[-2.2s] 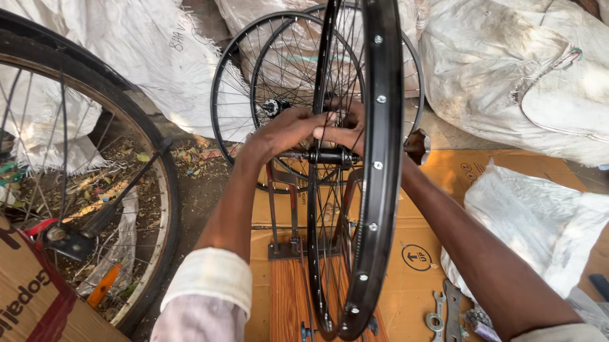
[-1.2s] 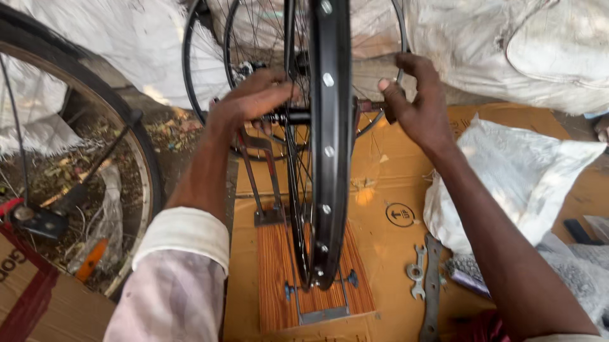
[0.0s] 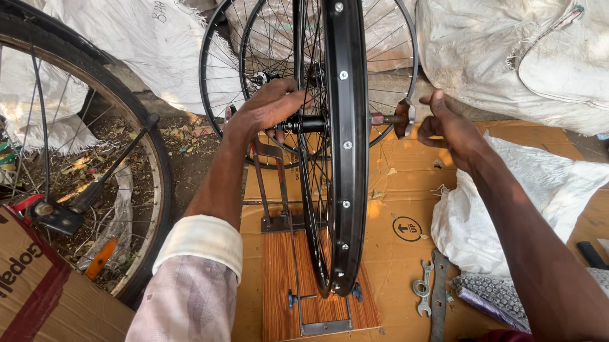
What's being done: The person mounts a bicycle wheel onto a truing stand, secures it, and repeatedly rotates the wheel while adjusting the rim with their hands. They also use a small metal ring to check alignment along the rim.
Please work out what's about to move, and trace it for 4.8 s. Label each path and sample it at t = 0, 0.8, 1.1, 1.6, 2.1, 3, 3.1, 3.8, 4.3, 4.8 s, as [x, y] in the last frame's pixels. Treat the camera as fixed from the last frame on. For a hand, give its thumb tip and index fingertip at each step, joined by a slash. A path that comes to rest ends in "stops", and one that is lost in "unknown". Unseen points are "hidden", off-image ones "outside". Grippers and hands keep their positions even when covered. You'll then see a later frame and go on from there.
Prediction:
right hand: [434, 94]/[423, 98] [418, 122]/[420, 98] [414, 129]/[413, 107] [437, 101]/[421, 108] [432, 117]/[424, 106] [420, 132]/[432, 94] [417, 136]/[430, 101] [446, 106]/[432, 98] [438, 103]/[417, 113] [441, 103]/[422, 112]

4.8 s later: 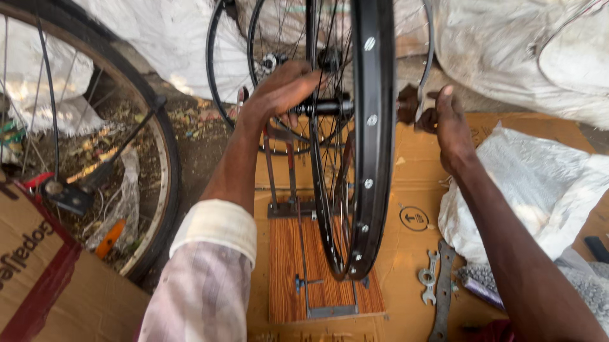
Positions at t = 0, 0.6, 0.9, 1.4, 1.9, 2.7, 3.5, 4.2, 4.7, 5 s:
black spoked bicycle wheel: [348, 107] [350, 107] [351, 107] [351, 107] [350, 106] [353, 107] [359, 106] [365, 107] [364, 110] [360, 111]
left hand: [323, 74]/[314, 88] [320, 76]/[311, 86] [320, 75]/[312, 89] [324, 74]/[311, 85] [322, 74]/[313, 82] [323, 76]/[314, 85] [326, 88]/[311, 63] [336, 97]/[317, 52] [324, 100]/[312, 77] [326, 109]/[312, 81]
right hand: [450, 85]/[430, 95] [446, 85]/[434, 82] [446, 85]/[431, 81] [440, 88]/[426, 91] [445, 85]/[418, 98] [413, 81]/[405, 88] [409, 79]/[401, 82] [385, 103]/[391, 100] [382, 121]/[387, 113] [390, 86]/[394, 79]

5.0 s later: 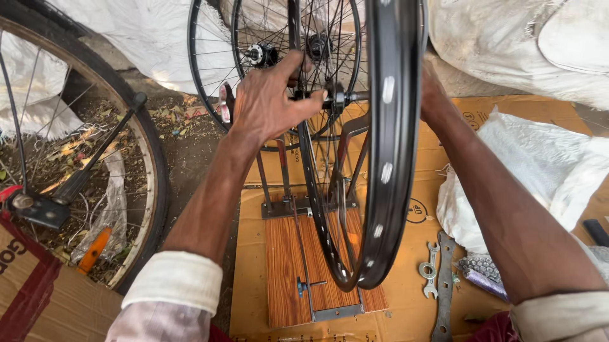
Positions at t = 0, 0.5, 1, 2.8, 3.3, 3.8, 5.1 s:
black spoked bicycle wheel: [354, 101] [341, 98] [343, 104] stops
left hand: [317, 101]/[301, 71] [282, 177]/[313, 161] [245, 57]/[246, 96] [217, 72]/[232, 84] [249, 64]/[242, 100] [230, 46]/[245, 94] [235, 63]/[243, 94]
right hand: [385, 72]/[389, 65] [386, 69]/[392, 83] [385, 79]/[384, 68] [382, 70]/[378, 50] [385, 77]/[386, 94] [385, 72]/[391, 85] [384, 76]/[385, 91]

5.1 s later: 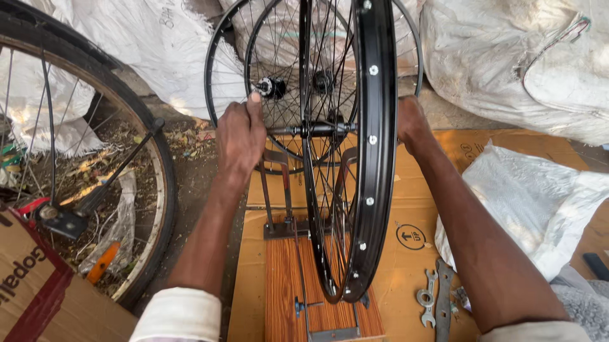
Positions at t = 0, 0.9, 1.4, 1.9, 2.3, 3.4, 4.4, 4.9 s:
left hand: [251, 96]/[257, 122] [333, 41]/[329, 30] [281, 236]/[302, 244] [290, 290]/[303, 303] [283, 278]/[290, 285] [274, 278]/[291, 290] [267, 279]/[288, 295] [270, 279]/[290, 306]
right hand: [387, 109]/[388, 122] [382, 114]/[377, 122] [381, 110]/[378, 123] [389, 99]/[390, 104] [390, 103]/[381, 101] [382, 113]/[385, 123] [348, 324]/[370, 268] [336, 325]/[343, 271]

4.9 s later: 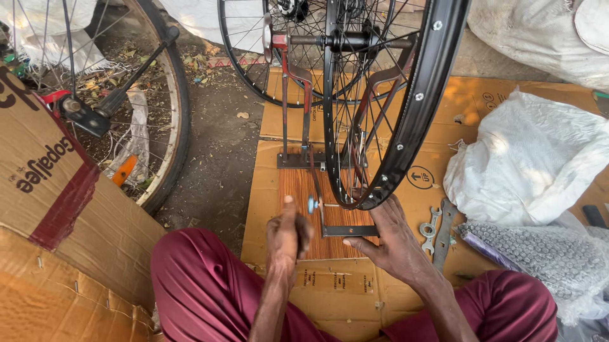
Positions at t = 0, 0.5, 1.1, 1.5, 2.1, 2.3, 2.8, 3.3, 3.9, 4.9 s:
left hand: [285, 200]/[302, 226] [289, 205]/[302, 219] [289, 205]/[304, 220] [293, 205]/[309, 211] [378, 151]/[355, 98] [453, 92]/[417, 24] [427, 116]/[404, 75] [301, 157]/[324, 152] [433, 80]/[391, 8] [400, 163]/[365, 165]
right hand: [346, 243]/[357, 196] [356, 241]/[359, 195] [356, 243]/[358, 197] [350, 242]/[356, 201] [361, 232]/[369, 218] [365, 231]/[369, 226] [362, 233]/[367, 229] [362, 234]/[373, 233] [406, 231]/[425, 205] [415, 238]/[425, 233]

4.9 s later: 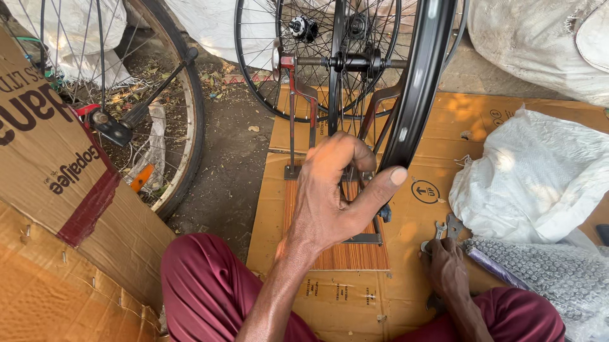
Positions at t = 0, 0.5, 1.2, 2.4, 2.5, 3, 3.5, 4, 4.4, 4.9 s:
black spoked bicycle wheel: [375, 68] [375, 67] [372, 66] [351, 72] [352, 72] [364, 64] [371, 62] stops
small round metal ring (spoke key): [426, 248] [426, 247] [424, 248] [435, 192] [431, 190] [451, 100] [397, 44] outside hidden hidden
left hand: [398, 174]/[365, 176] [383, 198]/[365, 207] [385, 161]/[366, 167] [341, 226]/[338, 216] [342, 224]/[341, 216] [369, 200]/[359, 190] [372, 183]/[367, 154] [376, 166]/[373, 127] [375, 171]/[372, 133] [368, 175]/[366, 142]
right hand: [420, 253]/[431, 248] [420, 253]/[430, 248] [416, 253]/[423, 248] [394, 219]/[426, 181] [391, 217]/[415, 181] [396, 153]/[411, 114] [389, 93]/[383, 62] [383, 49]/[399, 27] [378, 50]/[424, 56] [370, 85]/[410, 89]

